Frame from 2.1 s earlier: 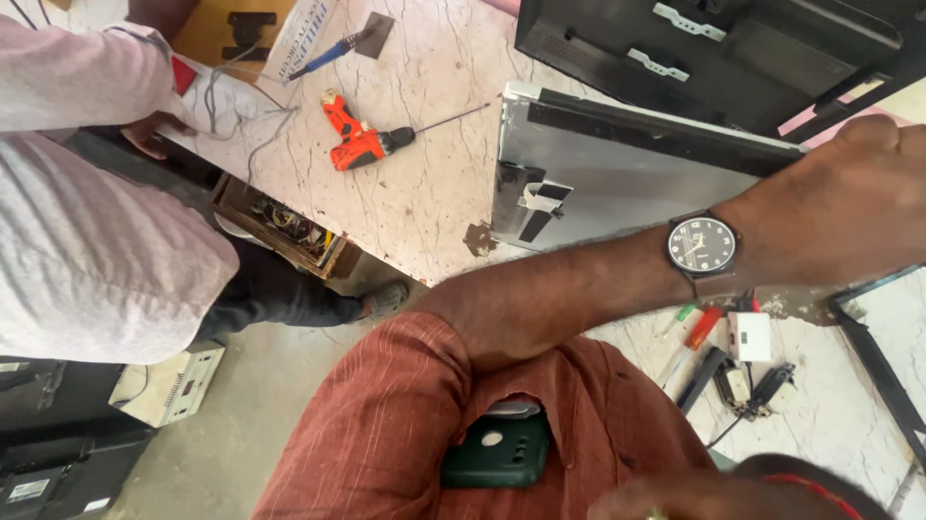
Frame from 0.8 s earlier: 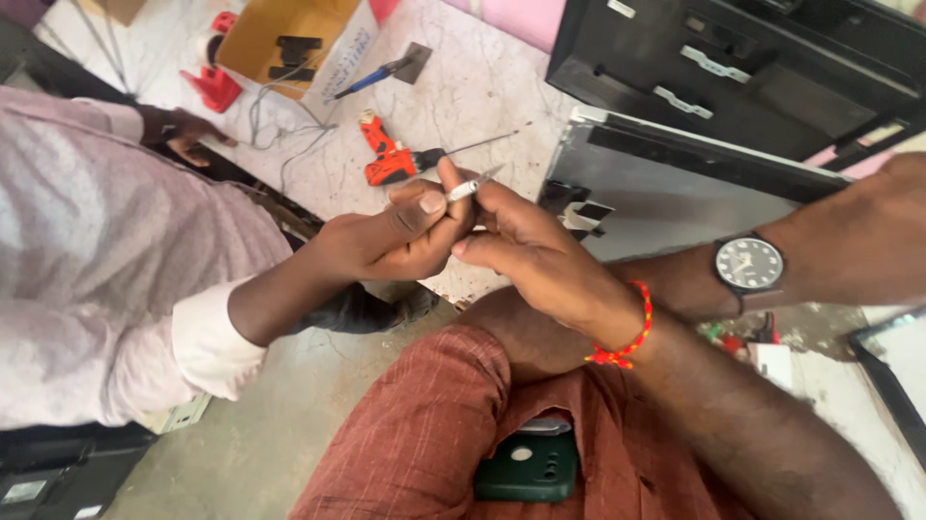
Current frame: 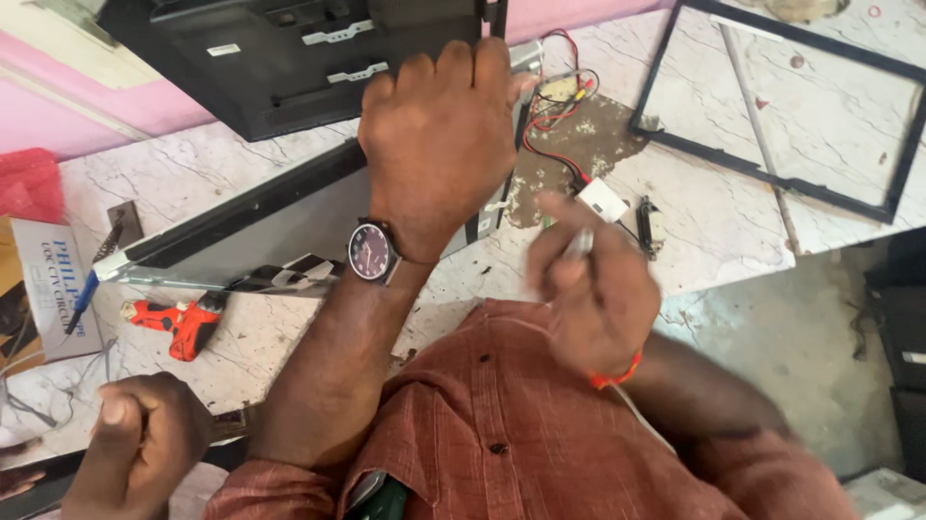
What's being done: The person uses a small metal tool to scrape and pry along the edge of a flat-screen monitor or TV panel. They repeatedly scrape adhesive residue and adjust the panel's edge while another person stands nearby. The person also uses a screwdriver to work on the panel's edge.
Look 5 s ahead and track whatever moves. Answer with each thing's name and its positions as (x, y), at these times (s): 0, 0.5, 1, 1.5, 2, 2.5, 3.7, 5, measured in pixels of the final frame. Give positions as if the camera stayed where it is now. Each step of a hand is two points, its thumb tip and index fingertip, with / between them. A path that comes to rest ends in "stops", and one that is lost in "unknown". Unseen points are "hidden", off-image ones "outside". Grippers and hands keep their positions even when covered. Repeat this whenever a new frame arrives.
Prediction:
flat grey display panel: (318, 231) (362, 189) (370, 177) (383, 172) (385, 169) (380, 168) (378, 173) (350, 162)
small metal craft knife: (582, 246) (549, 154) (539, 147) (514, 175) (501, 167) (512, 146) (528, 138) (564, 152)
left hand: (531, 72)/(484, 69) (531, 71)/(500, 63) (537, 65)/(504, 52) (547, 62)/(514, 32) (551, 60)/(515, 37) (549, 60)/(513, 31) (550, 64)/(511, 57) (495, 36)/(478, 37)
right hand: (554, 265)/(518, 233) (549, 163)/(542, 134) (544, 151)/(532, 134) (522, 160)/(504, 160) (509, 149)/(496, 147) (515, 145)/(503, 147) (532, 143)/(520, 144) (532, 140)/(545, 132)

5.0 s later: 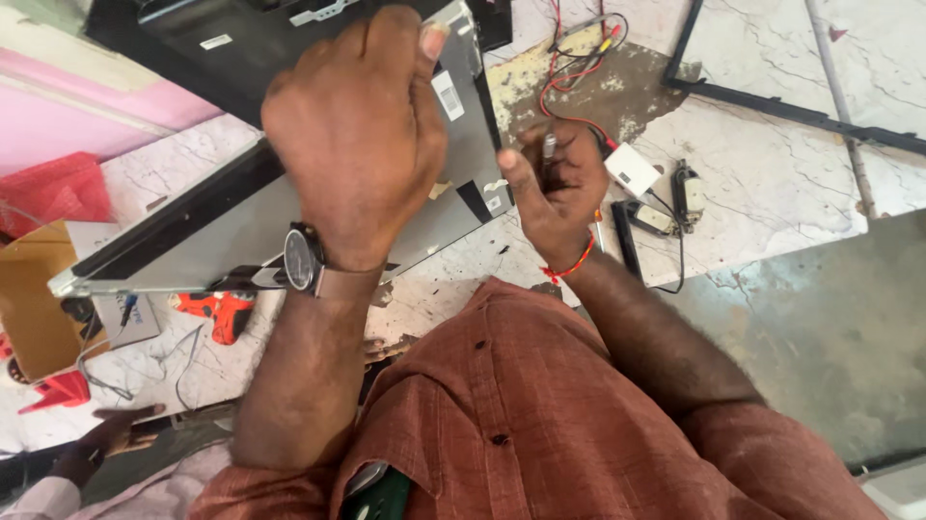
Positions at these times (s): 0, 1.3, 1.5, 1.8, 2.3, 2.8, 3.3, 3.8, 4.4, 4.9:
flat grey display panel: (275, 217) (266, 225) (265, 227) (267, 228) (263, 227) (267, 213) (279, 211) (281, 208) (337, 176) (354, 125)
small metal craft knife: (548, 150) (543, 105) (532, 129) (502, 129) (548, 79) (539, 109) (566, 87) (550, 112) (658, 208) (610, 162)
left hand: (424, 39)/(404, 42) (421, 59)/(403, 32) (424, 59)/(403, 40) (417, 62)/(400, 44) (423, 63)/(407, 46) (420, 52)/(411, 40) (431, 63)/(412, 48) (415, 62)/(402, 55) (396, 32)/(387, 29) (406, 25)/(393, 45)
right hand: (506, 143)/(524, 129) (496, 85)/(498, 73) (476, 87)/(488, 74) (474, 87)/(485, 90) (511, 78)/(507, 74) (487, 69)/(494, 70) (506, 70)/(507, 74) (510, 93)/(509, 99) (622, 194)/(620, 195) (599, 152)/(594, 137)

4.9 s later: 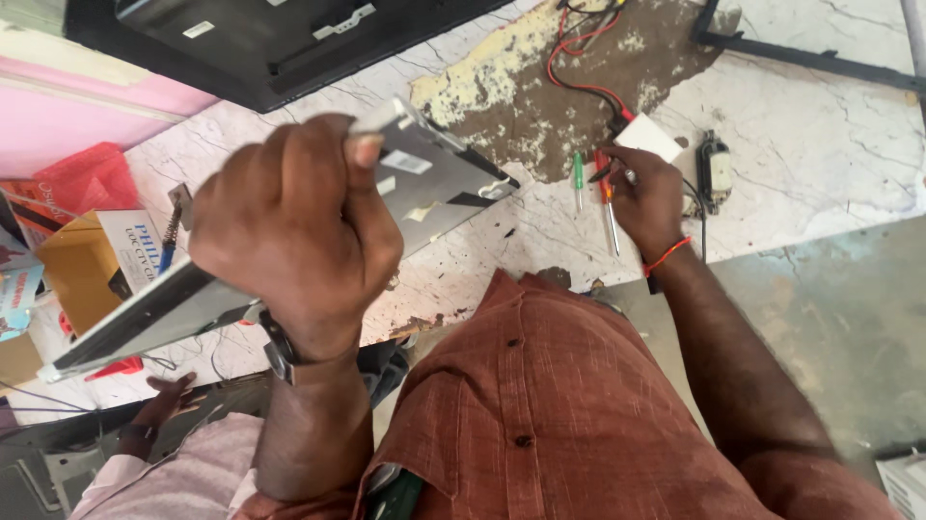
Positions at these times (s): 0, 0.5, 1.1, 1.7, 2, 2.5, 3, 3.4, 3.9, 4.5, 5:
flat grey display panel: (297, 238) (314, 189) (312, 197) (303, 223) (314, 208) (278, 224) (237, 226) (241, 223) (239, 223) (224, 247) (218, 245)
small metal craft knife: (628, 176) (572, 186) (481, 201) (494, 236) (555, 238) (496, 171) (469, 177) (449, 167) (492, 183) (457, 207) (562, 227)
left hand: (338, 134)/(341, 133) (317, 136)/(330, 142) (291, 159)/(305, 155) (285, 182)/(302, 176) (260, 155)/(275, 154) (250, 156)/(260, 167) (233, 160)/(248, 165) (221, 170)/(241, 165) (216, 174)/(237, 166) (216, 181)/(236, 180) (179, 173)/(206, 198)
right hand: (616, 164)/(609, 149) (486, 164)/(478, 137) (447, 169)/(446, 156) (495, 200)/(478, 184) (563, 223)/(547, 209) (451, 180)/(463, 165) (412, 169)/(409, 168) (425, 171)/(430, 172) (446, 191)/(458, 190) (431, 195)/(443, 201) (548, 221)/(542, 210)

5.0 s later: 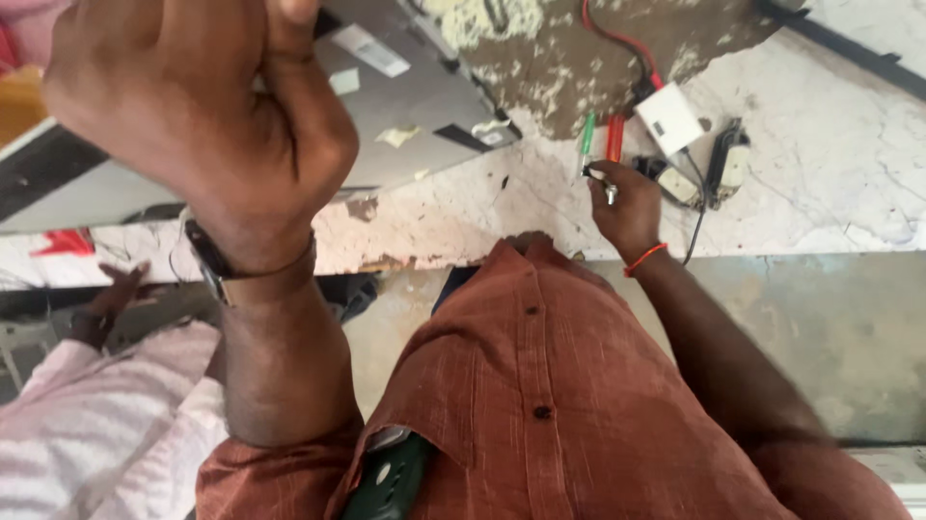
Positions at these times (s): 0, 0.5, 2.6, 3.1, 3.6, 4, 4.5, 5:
flat grey display panel: (282, 123) (270, 129) hidden (308, 177) (264, 198) (302, 152) (427, 134) (465, 126)
small metal craft knife: (606, 188) (528, 128) (711, 155) (754, 160) (666, 143) (571, 104) (596, 36) (569, 84)
left hand: outside/(270, 50) outside/(291, 31) unknown
right hand: (593, 179)/(590, 166) (486, 113)/(500, 116) (669, 151)/(690, 153) (708, 156)/(725, 166) (607, 157)/(625, 113) (530, 103)/(535, 78) (588, 20)/(562, 14) (556, 52)/(527, 52)

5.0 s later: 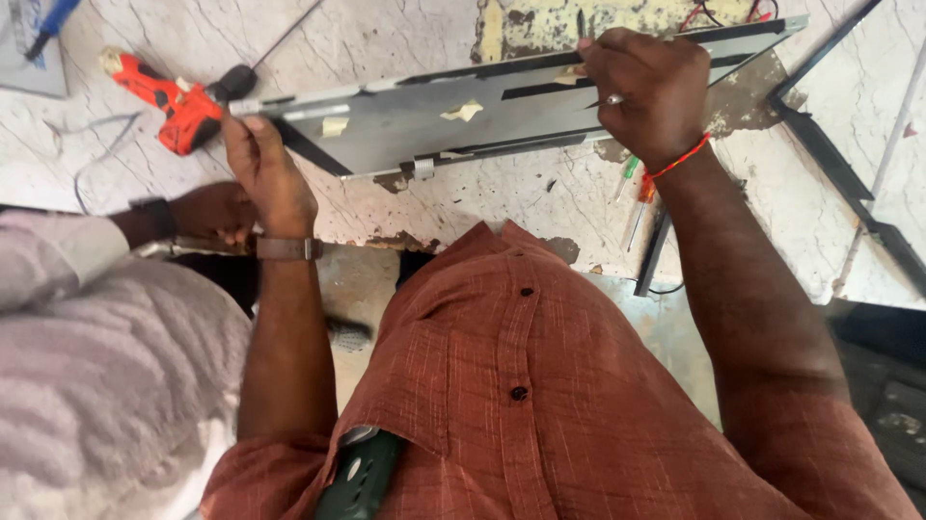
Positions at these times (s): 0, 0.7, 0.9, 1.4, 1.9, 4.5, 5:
flat grey display panel: (492, 108) (498, 102) (493, 107) (495, 109) (497, 117) hidden (467, 121)
small metal craft knife: (611, 100) (638, 110) (589, 183) (603, 108) (575, 128) (492, 88) (491, 88)
piece of yellow tape: (572, 74) (572, 74) (572, 74) (556, 78) (549, 92) (477, 86) (477, 86)
left hand: (254, 111)/(246, 86) (423, 79)/(409, 75) (423, 70)/(408, 67) (416, 80)/(403, 70) (408, 77)/(401, 72) unknown
right hand: (605, 68)/(586, 57) (605, 98)/(594, 108) (581, 129)/(584, 129) (569, 94)/(560, 89) (550, 110)/(566, 118) (494, 96)/(500, 93) (492, 96)/(498, 98)

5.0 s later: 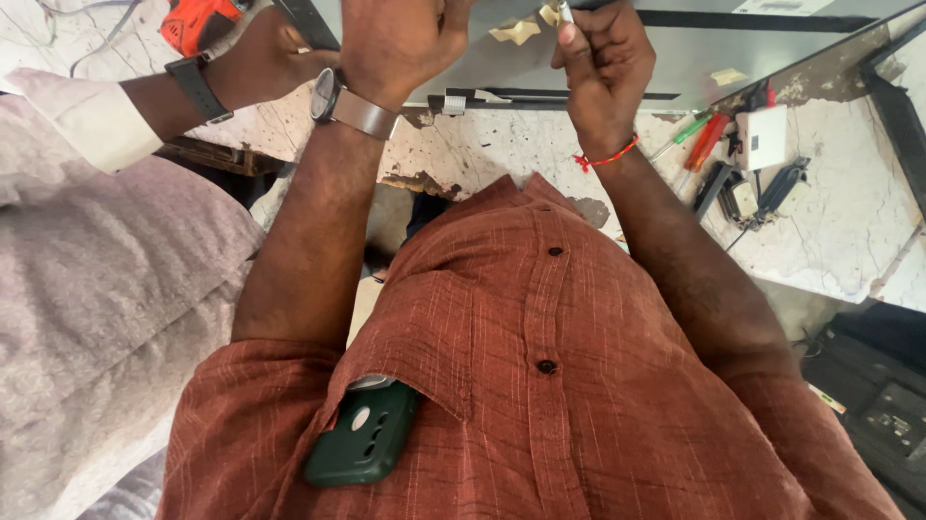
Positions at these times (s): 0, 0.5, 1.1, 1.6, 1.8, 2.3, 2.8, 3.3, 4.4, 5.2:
flat grey display panel: (528, 55) (536, 52) (547, 48) (540, 53) (538, 58) (559, 62) (551, 47) (547, 52) (546, 57) (573, 65)
small metal craft knife: (566, 17) (566, 17) (580, 40) (578, 27) (571, 89) (600, 48) (591, 22) (598, 25) (591, 31) (679, 63)
piece of yellow tape: (548, 13) (548, 13) (581, 17) (581, 3) (566, 11) outside hidden hidden hidden hidden
right hand: (566, 27)/(571, 31) (568, 27)/(572, 32) (593, 53)/(597, 40) (601, 49)/(597, 17) (579, 88)/(579, 23) (612, 53)/(563, 37) (604, 40)/(598, 29) (608, 43)/(603, 25) (606, 54)/(604, 39) (694, 83)/(694, 88)

